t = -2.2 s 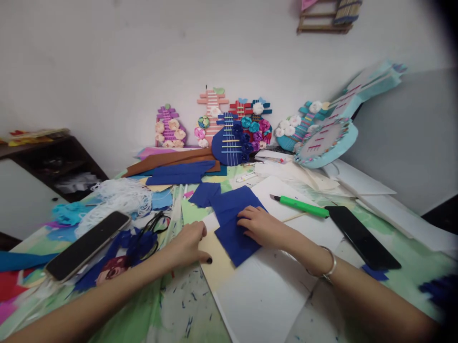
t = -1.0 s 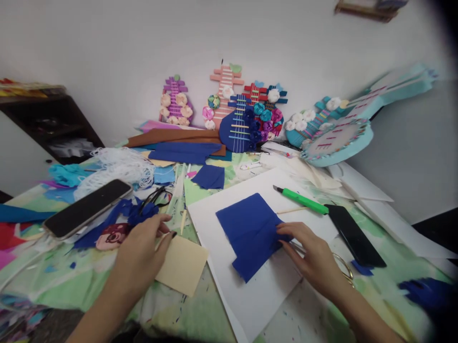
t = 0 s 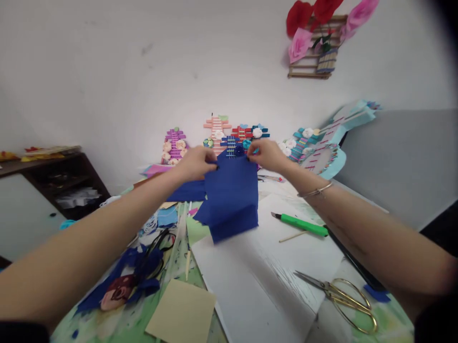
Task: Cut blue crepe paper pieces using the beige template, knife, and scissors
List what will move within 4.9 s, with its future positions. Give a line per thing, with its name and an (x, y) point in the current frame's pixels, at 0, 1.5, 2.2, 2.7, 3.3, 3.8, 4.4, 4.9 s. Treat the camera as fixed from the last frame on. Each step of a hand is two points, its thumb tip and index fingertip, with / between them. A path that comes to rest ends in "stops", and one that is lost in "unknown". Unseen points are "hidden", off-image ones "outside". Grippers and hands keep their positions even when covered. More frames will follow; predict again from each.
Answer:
beige square template: (182, 313) (182, 313) (182, 313) (182, 313) (182, 313) (189, 317) (229, 263) (246, 260)
blue crepe paper strip: (232, 196) (227, 172) outside outside (295, 317) stops
left hand: (217, 169)/(215, 168) (228, 137)/(227, 137) (257, 292)/(259, 271) (259, 292)/(255, 255) (257, 298)/(257, 257) (181, 325)/(194, 288) (226, 253)/(228, 254) (239, 255)/(243, 247)
right hand: (249, 158)/(247, 158) (264, 137)/(267, 133) outside unknown

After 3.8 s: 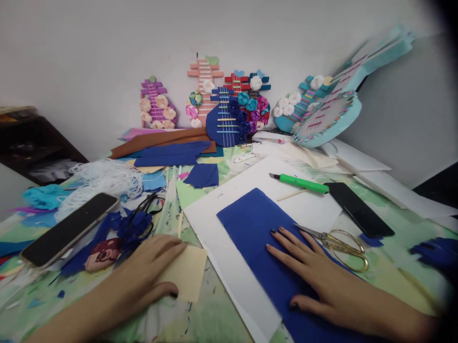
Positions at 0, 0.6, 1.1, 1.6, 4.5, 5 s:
beige square template: (183, 272) (224, 222) (244, 219) (260, 211) hidden hidden
blue crepe paper strip: (286, 262) (286, 262) (286, 262) (286, 262) (307, 252) (304, 262)
left hand: (177, 278)/(188, 246) (220, 211)/(222, 212) (235, 213)/(239, 206) (263, 273)/(260, 240) (218, 194)/(226, 195) (212, 203)/(224, 206)
right hand: (291, 303)/(268, 246) (304, 272)/(278, 238) (251, 225)/(244, 205) (266, 202)/(266, 197) unknown

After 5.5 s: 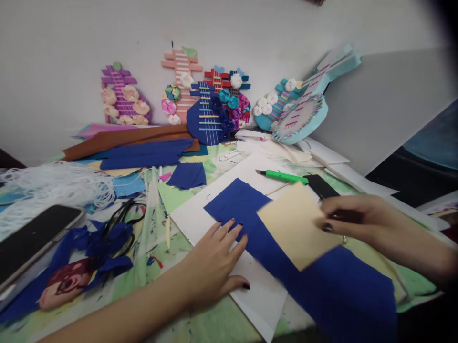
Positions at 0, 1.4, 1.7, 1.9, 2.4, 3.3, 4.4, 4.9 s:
beige square template: (299, 225) (231, 216) stops
left hand: (250, 284)/(248, 239) (241, 274)/(229, 225) (240, 270)/(227, 224) (240, 269)/(227, 224) (239, 272)/(226, 223) (237, 276)/(226, 224) (227, 242)/(219, 214) (227, 241)/(223, 214)
right hand: (306, 221)/(311, 225) (244, 208)/(238, 202) (244, 210)/(237, 203) (244, 210)/(237, 204) (242, 209)/(237, 204) stops

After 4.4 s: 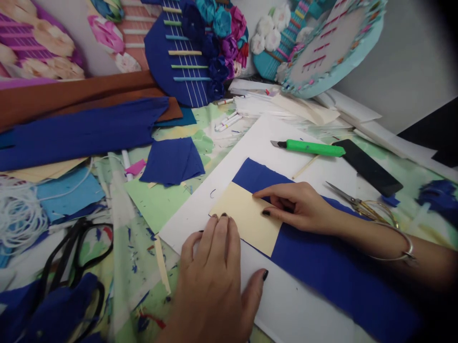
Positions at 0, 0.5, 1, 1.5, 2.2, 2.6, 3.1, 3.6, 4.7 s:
left hand: (257, 264)/(237, 222) (258, 263)/(242, 221) (259, 266)/(246, 221) (260, 265)/(245, 221) (260, 265)/(245, 221) (258, 266)/(246, 221) (260, 264)/(256, 223) (262, 265)/(259, 224) (254, 266)/(259, 226)

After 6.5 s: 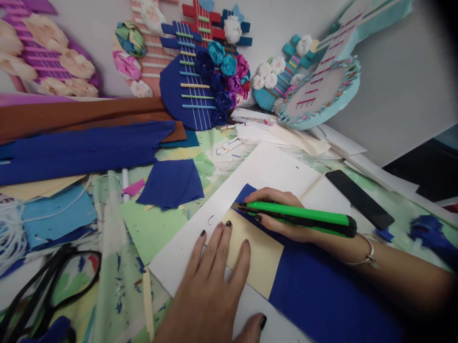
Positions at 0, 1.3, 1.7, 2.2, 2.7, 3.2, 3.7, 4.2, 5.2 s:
green utility knife: (296, 215) (298, 222) (300, 224) (303, 228) (304, 229) (301, 238) (303, 240) (307, 237) (311, 238)
right hand: (260, 218)/(248, 204) (261, 221)/(248, 208) (262, 221)/(250, 208) (264, 222)/(251, 210) (266, 223)/(252, 211) (264, 232)/(251, 213) (266, 232)/(253, 214) (270, 230)/(256, 214) (272, 232)/(259, 215)

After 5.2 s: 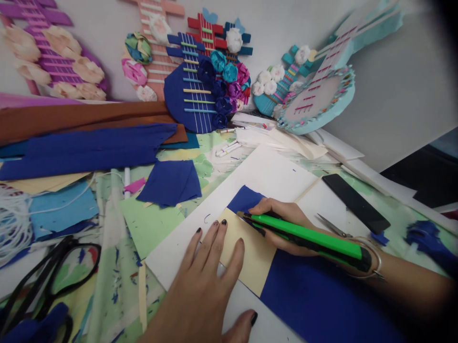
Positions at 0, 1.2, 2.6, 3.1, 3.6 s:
green utility knife: (302, 236) (308, 241) (317, 247) (320, 249) hidden
right hand: (266, 231)/(253, 214) (271, 235)/(258, 218) (276, 238)/(264, 223) (279, 240)/(268, 224) unknown

